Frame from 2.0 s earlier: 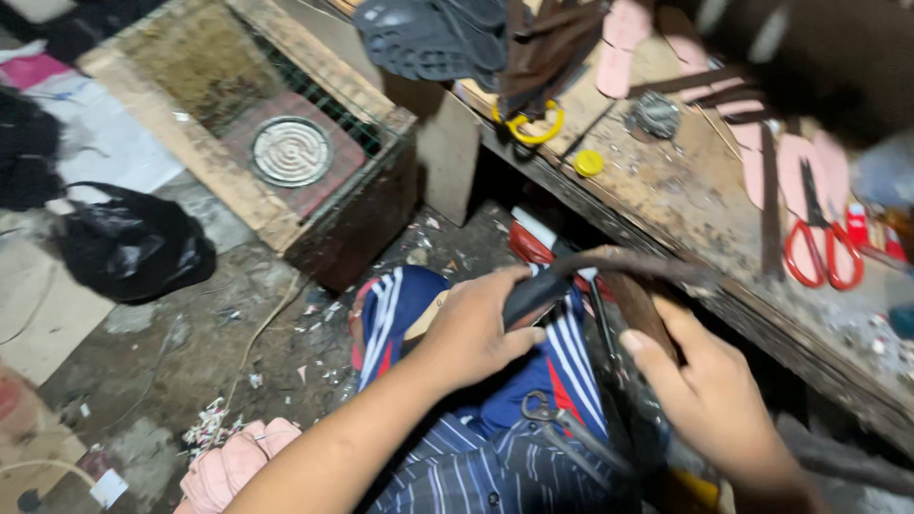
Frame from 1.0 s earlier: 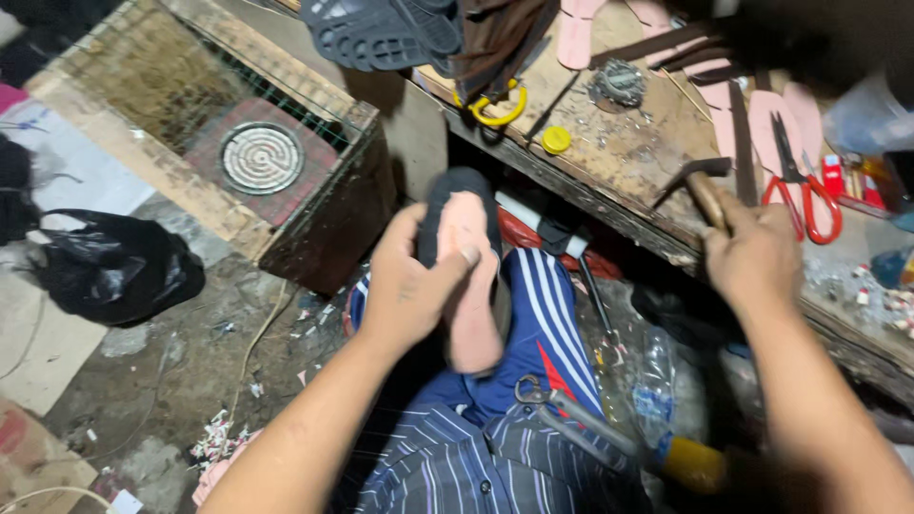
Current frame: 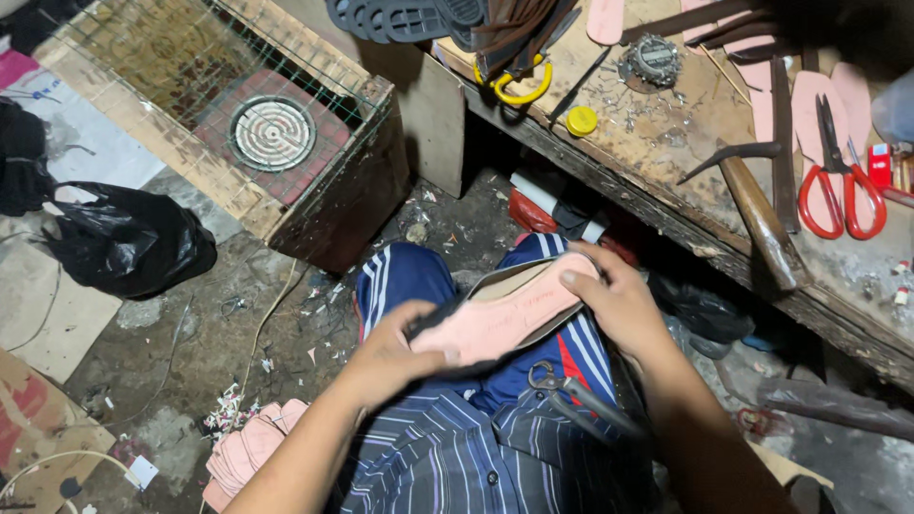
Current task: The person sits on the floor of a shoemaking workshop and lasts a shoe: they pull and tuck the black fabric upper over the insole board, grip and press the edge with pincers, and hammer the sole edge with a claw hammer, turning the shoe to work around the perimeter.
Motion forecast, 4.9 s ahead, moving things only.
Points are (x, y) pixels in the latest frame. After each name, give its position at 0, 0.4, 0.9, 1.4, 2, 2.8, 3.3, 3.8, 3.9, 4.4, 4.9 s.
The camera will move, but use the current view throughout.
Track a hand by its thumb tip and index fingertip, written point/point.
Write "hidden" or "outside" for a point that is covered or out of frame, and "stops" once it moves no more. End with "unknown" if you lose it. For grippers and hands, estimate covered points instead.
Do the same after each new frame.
black shoe on wooden last: (500, 314) (450, 313) (429, 324) (473, 343) (410, 287) (472, 312) (449, 245) (383, 247) (402, 257) (415, 270) (430, 248)
metal pincers: (577, 398) (577, 398) hidden hidden (576, 385) (546, 369) (512, 287) (466, 323) (469, 336) (480, 315) (494, 290)
left hand: (456, 360)/(453, 318) (455, 308)/(449, 249) (426, 292)/(410, 227) (507, 374)/(481, 253) (450, 313)/(386, 221) (503, 324)/(447, 251) (463, 283)/(404, 178) (394, 272)/(355, 162) (410, 298)/(388, 194) (430, 306)/(400, 212) (445, 286)/(404, 183)
right hand: (563, 279)/(568, 247) (474, 323)/(476, 248) (481, 353)/(459, 305) (503, 312)/(497, 299) (571, 402)/(589, 383) (542, 397)/(540, 316) (487, 294)/(505, 277) (454, 331)/(433, 307) (464, 344)/(434, 314) (458, 324)/(474, 290) (489, 316)/(495, 249)

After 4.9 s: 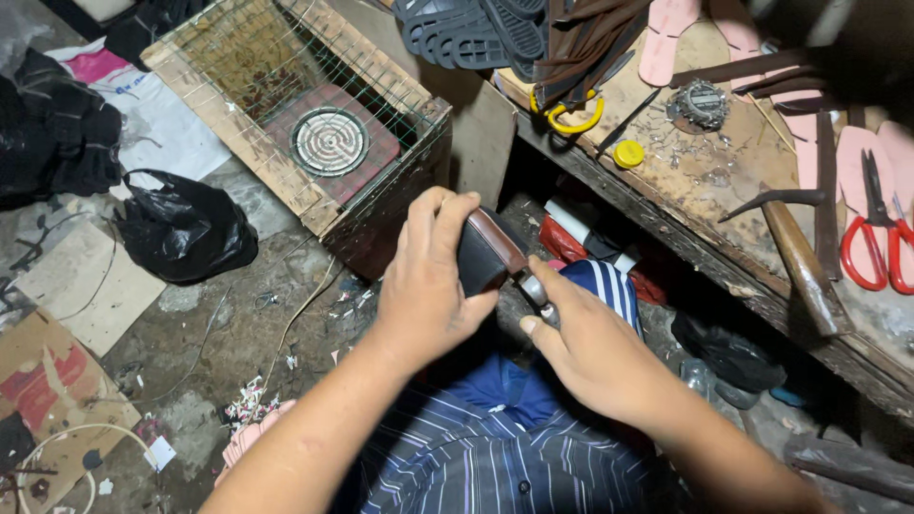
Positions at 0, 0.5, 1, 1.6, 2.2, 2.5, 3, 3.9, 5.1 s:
black shoe on wooden last: (486, 254) (453, 270) (471, 342) (486, 363) (495, 335) (514, 349) (516, 284) (529, 307) (526, 303)
metal pincers: (540, 300) (515, 353) (543, 385) hidden hidden hidden hidden (597, 422) (590, 342)
left hand: (493, 292)/(472, 192) (466, 300)/(439, 208) (491, 373)/(449, 267) (479, 414)/(494, 285) (479, 318)/(490, 300) (510, 352)/(511, 327) (524, 302)/(483, 271) (555, 319)/(557, 273) (553, 313)/(550, 270)
right hand: (530, 326)/(540, 264) (498, 366)/(493, 337) (521, 404)/(530, 392) (578, 394)/(568, 337) (536, 335)/(539, 295) (552, 325)/(540, 282) (544, 328)/(554, 268) (588, 440)/(601, 418) (590, 360)/(605, 349)

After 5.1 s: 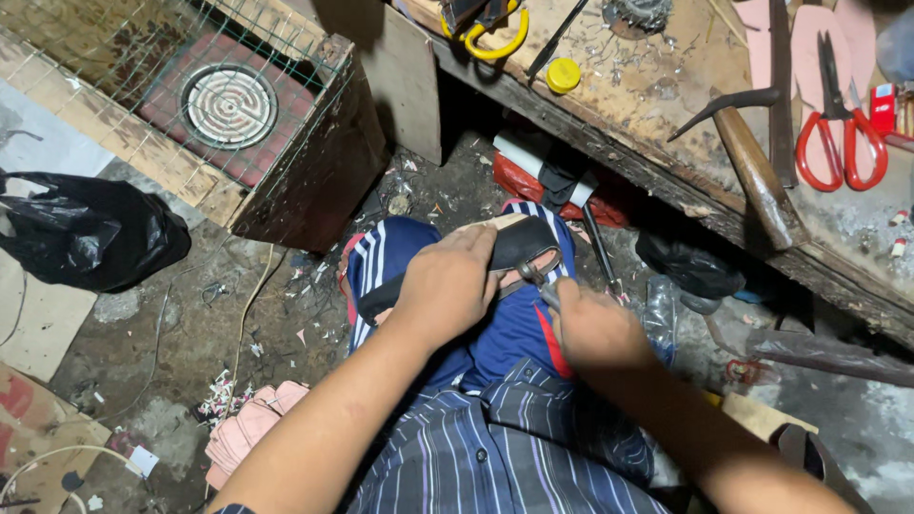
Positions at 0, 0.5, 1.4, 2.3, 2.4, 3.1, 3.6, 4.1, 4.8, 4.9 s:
black shoe on wooden last: (471, 266) (494, 260) (511, 208) (437, 262) (438, 262) (460, 263) (462, 256) (456, 267) (474, 258) (473, 259)
metal pincers: (547, 291) (552, 285) (590, 302) (459, 324) (461, 319) (457, 315) (506, 293) (480, 304) (510, 286) (511, 288)
left hand: (501, 271)/(492, 225) (501, 261)/(491, 228) (494, 197)/(467, 116) (402, 324)/(410, 279) (401, 318)/(407, 273) (410, 316)/(406, 257) (430, 297)/(440, 249) (411, 317)/(418, 267) (457, 293)/(460, 240) (454, 290)/(459, 240)
right hand: (549, 310)/(563, 296) (553, 304)/(556, 266) (584, 323)/(565, 274) (455, 352)/(457, 299) (463, 346)/(464, 308) (473, 346)/(486, 325) (525, 318)/(526, 291) (494, 323)/(499, 296) (512, 308)/(525, 283) (509, 301)/(525, 282)

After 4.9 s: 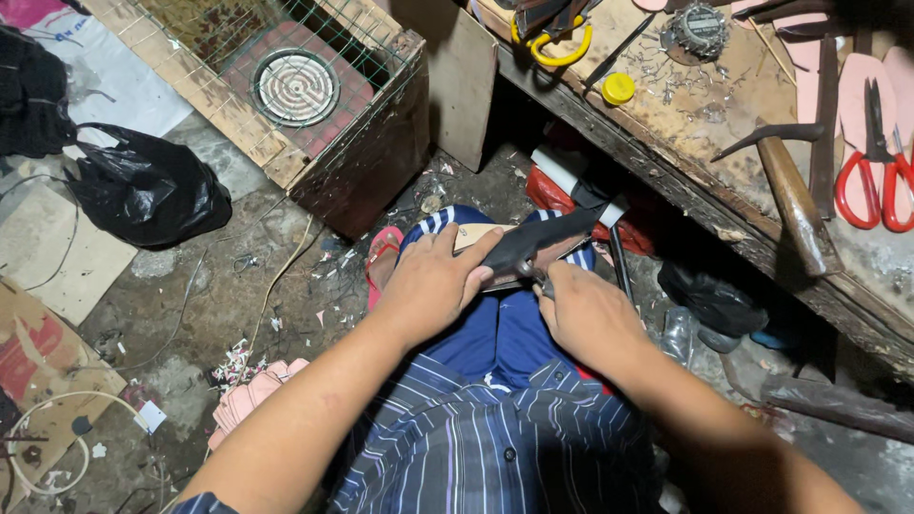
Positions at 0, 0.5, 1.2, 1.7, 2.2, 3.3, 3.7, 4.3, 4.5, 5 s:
metal pincers: (541, 283) (531, 291) (563, 284) (557, 312) (557, 266) (562, 271) (563, 266) (560, 314) (551, 306) (560, 268)
left hand: (490, 274)/(500, 228) (512, 254)/(519, 213) (517, 265)/(531, 225) (516, 273)/(535, 228) (512, 256)/(525, 212) (525, 262)/(524, 217) (532, 255)/(520, 216) (532, 253)/(523, 218) (530, 259)/(530, 214) (546, 243)/(535, 216)
right hand: (538, 294)/(555, 279) (536, 320)/(555, 292) (569, 302)/(576, 267) (565, 306)/(537, 293) (547, 275)/(558, 260) (557, 303)/(567, 283) (551, 295)/(559, 272) (549, 297)/(536, 293) (546, 294)/(530, 288) (554, 279)/(568, 276)

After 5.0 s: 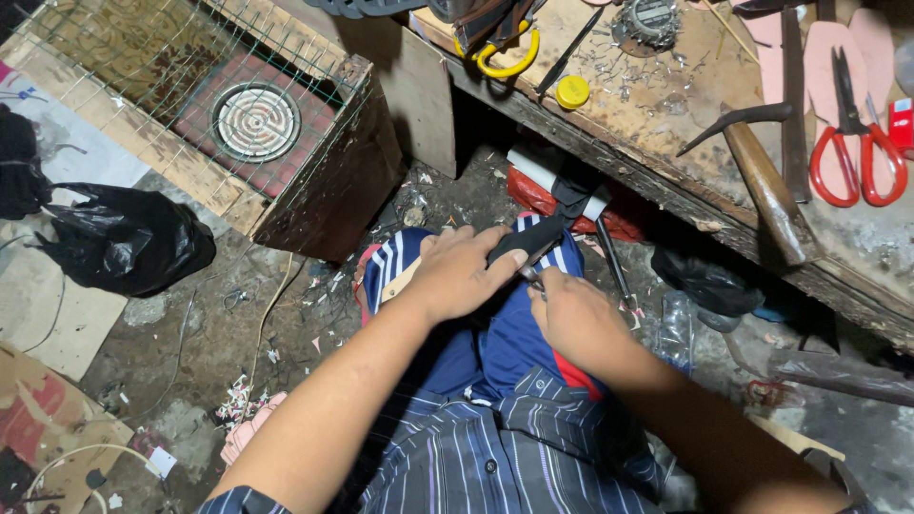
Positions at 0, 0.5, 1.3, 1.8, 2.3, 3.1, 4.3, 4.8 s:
black shoe on wooden last: (488, 257) (491, 259) (479, 282) (499, 275) (500, 269) (486, 267) (467, 252) (445, 293)
wooden-handled claw hammer: (761, 183) (761, 183) (580, 286) (549, 309) (545, 311) (511, 296) (755, 175) (755, 175)
metal pincers: (536, 283) (554, 375) (554, 375) (554, 375) (554, 375) (554, 375) (553, 373) (475, 358)
left hand: (518, 260)/(506, 230) (527, 280)/(515, 227) (496, 294)/(511, 256) (491, 297)/(468, 239) (479, 302)/(457, 265) (442, 301)/(431, 275) (429, 254)/(423, 217) (394, 325)/(367, 277)
right hand: (532, 293)/(547, 286) (672, 250)/(708, 216) (574, 300)/(592, 288) (539, 323)/(559, 308) (538, 327)/(558, 307) (528, 328)/(542, 299) (547, 403)/(557, 341) (474, 373)/(456, 355)

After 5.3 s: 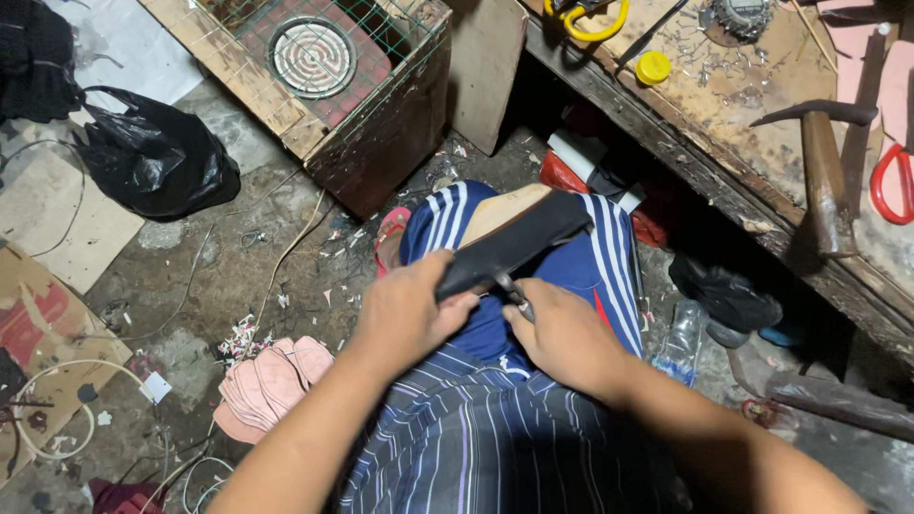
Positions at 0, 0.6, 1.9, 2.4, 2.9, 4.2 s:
black shoe on wooden last: (507, 240) (509, 223) (517, 222) (523, 216) (524, 214) (525, 207)
metal pincers: (517, 298) (510, 265) (506, 271) (508, 266) (525, 256) (537, 267)
left hand: (472, 304)/(449, 263) (468, 270)/(483, 223) (486, 257)/(502, 219) (494, 246)/(507, 211) (499, 239)/(512, 204) (517, 229)/(514, 184)
right hand: (510, 312)/(519, 295) (535, 280)/(529, 252) (529, 297)/(533, 283) (526, 287)/(533, 276) (526, 292)/(535, 275) (564, 281)/(566, 263)

